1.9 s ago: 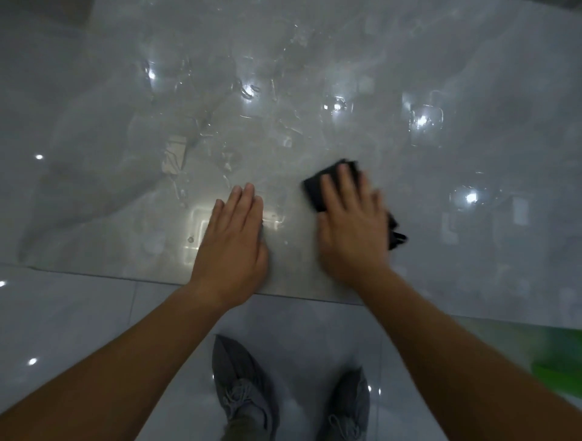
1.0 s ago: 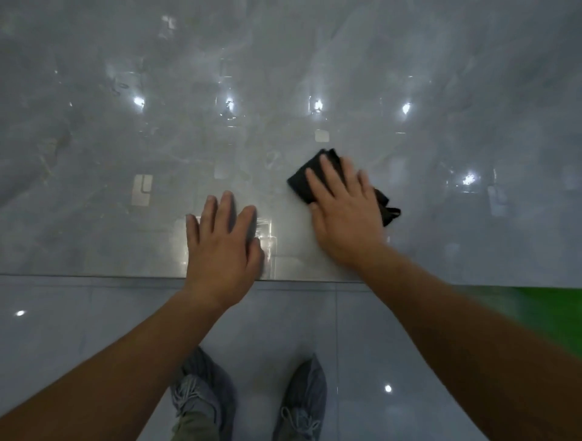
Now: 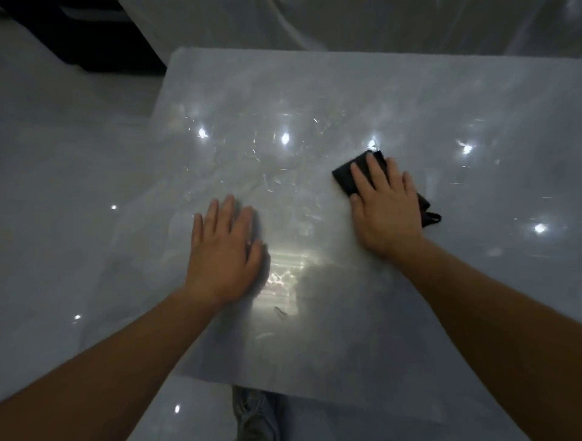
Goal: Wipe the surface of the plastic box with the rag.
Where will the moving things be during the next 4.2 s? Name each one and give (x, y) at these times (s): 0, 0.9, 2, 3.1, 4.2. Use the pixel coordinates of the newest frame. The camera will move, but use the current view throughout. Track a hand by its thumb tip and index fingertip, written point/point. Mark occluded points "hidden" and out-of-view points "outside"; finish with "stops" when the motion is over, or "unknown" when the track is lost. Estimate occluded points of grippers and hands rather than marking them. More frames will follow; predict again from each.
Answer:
black rag: (380, 189) (320, 185) (300, 80) (202, 61) (179, 139)
left hand: (258, 240)/(248, 208) (241, 166)/(233, 137) (257, 148)/(243, 115) (178, 160)/(171, 148) (165, 242)/(164, 217)
right hand: (354, 195)/(357, 167) (305, 202)/(300, 177) (282, 91)/(282, 71) (184, 70)/(179, 56) (160, 157)/(154, 138)

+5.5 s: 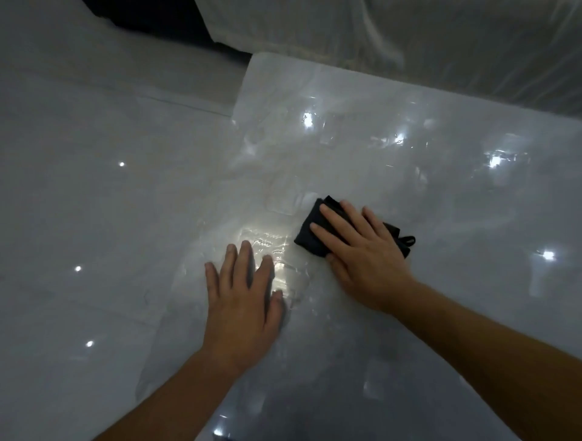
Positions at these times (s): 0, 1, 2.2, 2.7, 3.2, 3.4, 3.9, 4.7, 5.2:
black rag: (348, 234) (244, 271) (388, 309) (286, 301) (359, 381) (277, 368) (344, 373) (515, 422) outside
left hand: (275, 292)/(267, 261) (199, 366)/(207, 326) (216, 389)/(217, 337) (205, 394)/(206, 342) (203, 396)/(200, 346) (178, 397)/(170, 348) (227, 390)/(229, 332) (395, 437)/(375, 385) (546, 431)/(532, 394)
right hand: (330, 255)/(316, 224) (231, 294)/(216, 265) (362, 313)/(369, 274) (258, 314)/(258, 277) (332, 380)/(343, 338) (249, 380)/(253, 337) (323, 389)/(318, 347) (480, 428)/(479, 384) outside

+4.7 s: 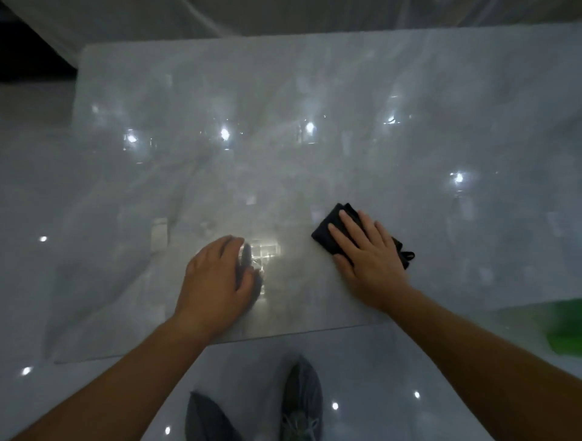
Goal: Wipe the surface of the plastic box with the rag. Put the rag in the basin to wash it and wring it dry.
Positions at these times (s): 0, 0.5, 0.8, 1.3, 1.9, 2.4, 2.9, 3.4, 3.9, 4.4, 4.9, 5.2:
black rag: (358, 241) (414, 220) (425, 220) (485, 222) outside outside outside outside outside outside outside outside
left hand: (251, 267)/(241, 249) (358, 225)/(352, 211) (422, 195)/(413, 176) (489, 184)/(472, 198) outside outside outside outside outside outside outside outside
right hand: (337, 255)/(334, 230) (425, 220)/(432, 206) (421, 228)/(447, 221) (491, 233)/(492, 239) outside outside outside outside outside outside outside outside

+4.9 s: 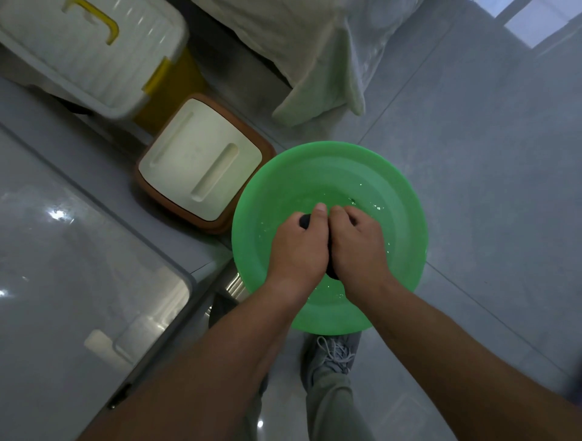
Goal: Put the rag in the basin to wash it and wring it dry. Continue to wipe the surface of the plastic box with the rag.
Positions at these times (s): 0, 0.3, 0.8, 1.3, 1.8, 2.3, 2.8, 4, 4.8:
black rag: (327, 247) (322, 244) (331, 238) (331, 246) (327, 249) (327, 246) (323, 254) outside outside
left hand: (321, 201)/(324, 234) (311, 204)/(325, 234) (346, 226)/(328, 202) (319, 197)/(320, 241) (312, 206)/(328, 240) (339, 208)/(312, 234) (311, 217)/(313, 234) outside outside
right hand: (332, 211)/(335, 234) (325, 205)/(330, 229) (330, 218)/(322, 219) (335, 202)/(337, 238) (332, 214)/(328, 234) (325, 218)/(318, 244) (328, 224)/(333, 253) outside outside

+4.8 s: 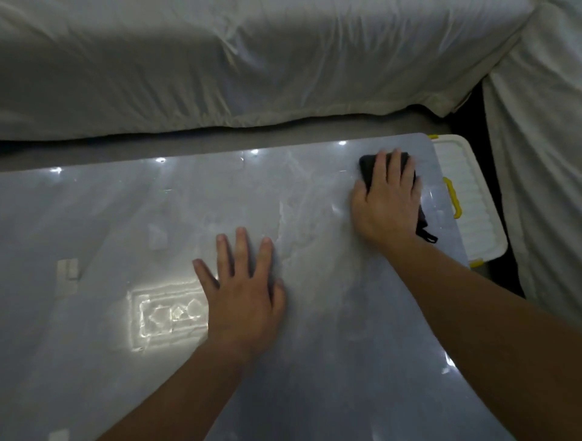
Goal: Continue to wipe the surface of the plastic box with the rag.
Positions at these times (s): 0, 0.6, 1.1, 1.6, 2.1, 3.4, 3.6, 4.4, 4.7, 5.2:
black rag: (393, 193) (343, 175) (369, 211) (372, 180) (409, 257) (292, 171) (158, 205) (142, 177) (203, 238) (298, 247)
left hand: (276, 281)/(265, 243) (293, 269)/(263, 246) (301, 267)/(270, 232) (298, 267)/(269, 231) (327, 303)/(295, 266) (168, 290)/(131, 253) (154, 288)/(118, 254) (79, 328)/(79, 290) (91, 335)/(82, 300) (172, 380)/(160, 340)
right hand: (364, 181)/(387, 153) (320, 182)/(318, 152) (352, 227)/(341, 196) (356, 191)/(346, 161) (399, 278)/(376, 251) (259, 174)/(273, 144) (144, 228)/(131, 197) (115, 184)/(116, 151) (193, 261)/(182, 226) (279, 261)/(278, 223)

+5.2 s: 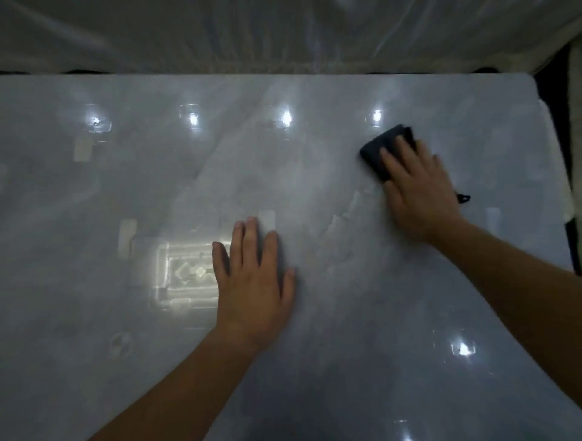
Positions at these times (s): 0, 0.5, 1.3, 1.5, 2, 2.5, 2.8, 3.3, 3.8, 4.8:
black rag: (406, 168) (522, 181) (541, 288) (525, 257) (352, 309) (231, 247) (278, 182) (314, 268) (312, 352) (559, 377)
left hand: (288, 269)/(270, 239) (420, 285)/(391, 246) (427, 284)/(398, 243) (416, 323)/(387, 283) (276, 348)/(247, 305) (217, 358)/(204, 317) (216, 367)/(202, 320) (203, 391)/(192, 345) (260, 406)/(246, 356) (433, 415)/(411, 367)
right hand: (386, 179)/(384, 147) (499, 186)/(501, 154) (528, 313)/(509, 279) (492, 269)/(495, 233) (335, 334)/(327, 293) (217, 271)/(205, 236) (257, 185)/(260, 151) (294, 281)/(290, 244) (307, 392)/(285, 357) (531, 387)/(534, 348)

